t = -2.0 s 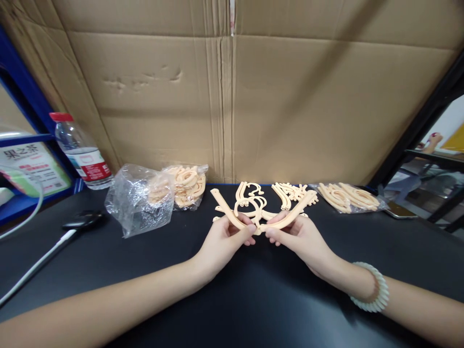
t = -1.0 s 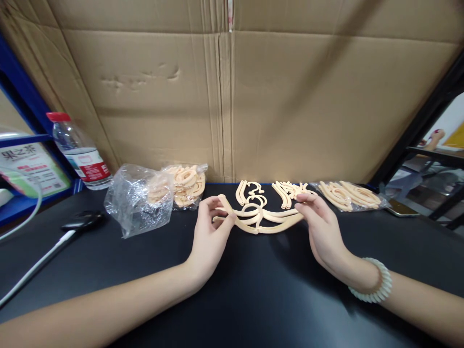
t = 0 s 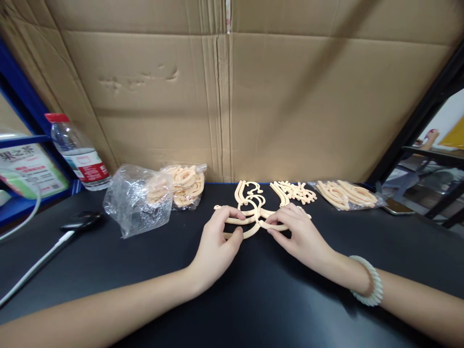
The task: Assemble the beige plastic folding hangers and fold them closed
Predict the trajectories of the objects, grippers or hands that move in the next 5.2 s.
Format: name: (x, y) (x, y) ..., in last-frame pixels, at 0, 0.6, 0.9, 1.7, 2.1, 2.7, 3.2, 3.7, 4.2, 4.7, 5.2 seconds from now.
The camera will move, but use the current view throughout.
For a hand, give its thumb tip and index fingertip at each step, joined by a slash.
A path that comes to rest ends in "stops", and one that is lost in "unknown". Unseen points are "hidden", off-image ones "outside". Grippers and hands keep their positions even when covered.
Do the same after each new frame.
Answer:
beige plastic folding hanger: (259, 223) (266, 217) (263, 216) stops
beige curved hanger arm: (237, 191) (237, 191) (237, 191) (237, 191) (237, 191) (235, 189) (235, 176) (243, 219) (247, 215) (248, 221) (250, 224)
beige plastic hanger hook: (252, 184) (252, 184) (252, 184) (252, 184) (252, 184) (257, 181) (265, 158) (277, 216) (282, 198) (279, 200) (280, 203)
left hand: (239, 228)/(244, 223) (254, 253)/(262, 242) (254, 251)/(259, 240) (252, 244)/(256, 233) (236, 196)/(236, 196) (238, 189)/(235, 183) (237, 179)/(236, 174) (243, 211)/(242, 213) (242, 221)/(245, 216) (244, 226)/(249, 223) (246, 228)/(248, 224)
right hand: (270, 227)/(269, 229) (279, 221)/(273, 224) (281, 218)/(273, 223) (284, 213)/(276, 217) (269, 190)/(267, 191) (261, 185)/(263, 181) (272, 165)/(267, 165) (268, 213)/(270, 212) (268, 216)/(264, 222) (266, 217)/(269, 223) (264, 221)/(268, 226)

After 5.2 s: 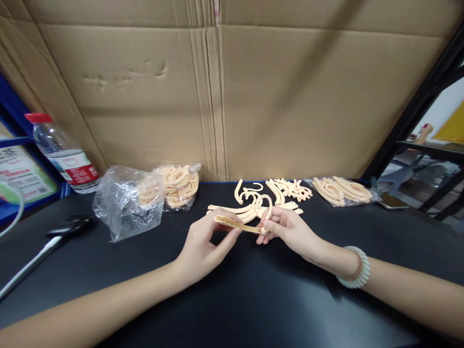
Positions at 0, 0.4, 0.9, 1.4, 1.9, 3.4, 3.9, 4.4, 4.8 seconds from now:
beige curved hanger arm: (239, 226) (237, 226) (235, 225) (232, 223) (231, 218) (228, 217) (227, 215) (222, 224) (226, 233)
beige plastic hanger hook: (270, 203) (269, 206) (269, 208) (268, 213) (266, 211) (254, 205) (254, 207) (237, 227) (241, 237)
beige curved hanger arm: (275, 191) (275, 191) (275, 191) (275, 191) (275, 191) (267, 187) (266, 186) (271, 206) (270, 213)
left hand: (238, 229)/(240, 225) (238, 229)/(239, 227) (238, 223)/(236, 220) (237, 222)/(233, 222) (253, 233)/(244, 222) (255, 232)/(243, 229) (255, 234)/(242, 228) (255, 243)/(248, 237) (254, 247)/(250, 241)
right hand: (257, 221)/(262, 226) (257, 223)/(263, 227) (257, 224)/(262, 226) (255, 230)/(261, 232) (256, 228)/(258, 228) (287, 181)/(280, 183) (274, 209)/(274, 190) (258, 234)/(258, 226) (257, 239)/(257, 236)

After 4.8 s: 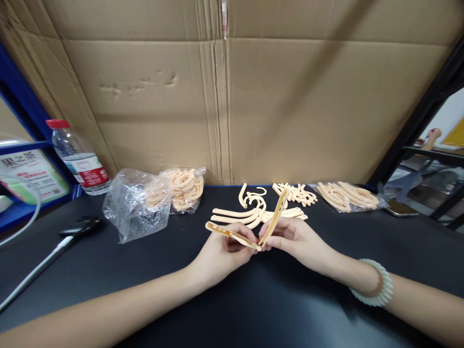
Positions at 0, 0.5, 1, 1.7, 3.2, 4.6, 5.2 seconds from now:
beige curved hanger arm: (233, 236) (236, 229) (235, 222) (234, 230) stops
beige plastic hanger hook: (247, 241) (253, 237) (257, 227) (256, 218) (263, 213) stops
beige curved hanger arm: (276, 217) (275, 222) (275, 220) (282, 225) (297, 231) (295, 227) (295, 227)
left hand: (260, 251)/(256, 245) (259, 253)/(258, 248) (259, 249)/(254, 244) (238, 221)/(226, 207) (260, 269)/(269, 256) stops
right hand: (263, 243)/(262, 240) (262, 250)/(262, 243) (259, 247)/(260, 242) (292, 206)/(295, 199) (272, 237)/(266, 243) (270, 242)/(267, 249) (269, 243)/(267, 250)

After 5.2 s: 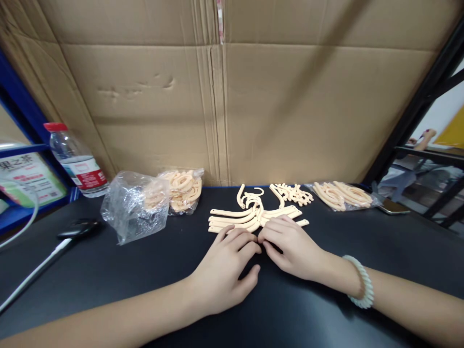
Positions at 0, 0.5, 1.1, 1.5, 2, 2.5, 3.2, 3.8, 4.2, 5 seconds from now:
beige curved hanger arm: (239, 195) (239, 195) (237, 198) (235, 195) (230, 188) (230, 225) (223, 221) (225, 227) (226, 225) (227, 223)
beige plastic hanger hook: (259, 190) (259, 190) (252, 191) (250, 190) (246, 178) (264, 211) (271, 203) (260, 204) (261, 206) (259, 212)
left hand: (258, 266)/(265, 257) (238, 214)/(246, 212) (244, 193)/(243, 189) (240, 193)/(238, 187) (238, 187)/(235, 182) (241, 225)/(234, 223) (234, 224)/(231, 224) (235, 228)/(234, 229) (237, 229)/(236, 229) (238, 225)/(230, 217)
right hand: (266, 242)/(264, 249) (263, 198)/(261, 201) (250, 194)/(250, 190) (249, 192)/(248, 189) (243, 179)/(245, 178) (266, 194)/(258, 205) (255, 225)/(256, 222) (252, 225)/(253, 227) stops

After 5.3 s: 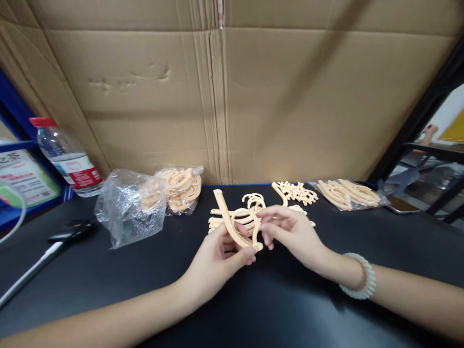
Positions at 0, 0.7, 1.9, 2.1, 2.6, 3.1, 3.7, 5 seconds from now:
beige curved hanger arm: (231, 226) (226, 221) (223, 219) (225, 220) (228, 221) (232, 223) (226, 225) (223, 224)
beige plastic hanger hook: (254, 220) (245, 209) (243, 209) (244, 211) (259, 228) (259, 236) (253, 225) (243, 230)
beige curved hanger arm: (281, 193) (281, 193) (261, 193) (263, 197) (264, 207) (272, 203) (273, 203) (271, 217)
left hand: (259, 246)/(248, 233) (256, 239)/(244, 234) (254, 239)/(242, 233) (254, 240)/(243, 235) (255, 245)/(246, 240) (258, 249)/(252, 246) (257, 246)/(248, 242) (256, 249)/(249, 248)
right hand: (259, 227)/(255, 222) (287, 198)/(282, 204) (275, 206)/(265, 197) (268, 217)/(259, 218) (255, 240)/(252, 240) (260, 225)/(252, 228) (263, 222)/(268, 225) (254, 239)/(254, 237)

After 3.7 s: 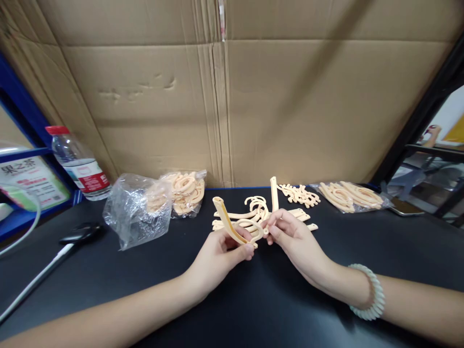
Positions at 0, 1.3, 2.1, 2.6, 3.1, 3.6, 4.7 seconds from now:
beige curved hanger arm: (230, 227) (227, 226) (228, 221) (225, 219) (222, 225) hidden (241, 250)
beige plastic hanger hook: (255, 227) (246, 232) (248, 217) (248, 209) (255, 205) (274, 217) (263, 226)
beige curved hanger arm: (275, 205) (272, 219) (270, 223) (277, 217) (288, 217) (310, 220) (291, 237)
left hand: (260, 247)/(251, 243) (258, 250)/(252, 249) (254, 242)/(248, 240) (250, 234)/(245, 235) (235, 223)/(226, 221) (226, 221)/(221, 231) (237, 257)/(259, 252)
right hand: (265, 224)/(270, 227) (257, 240)/(256, 239) (255, 250)/(256, 245) (257, 238)/(259, 234) (286, 206)/(290, 208) (305, 192)/(308, 187) (329, 181)/(336, 183)

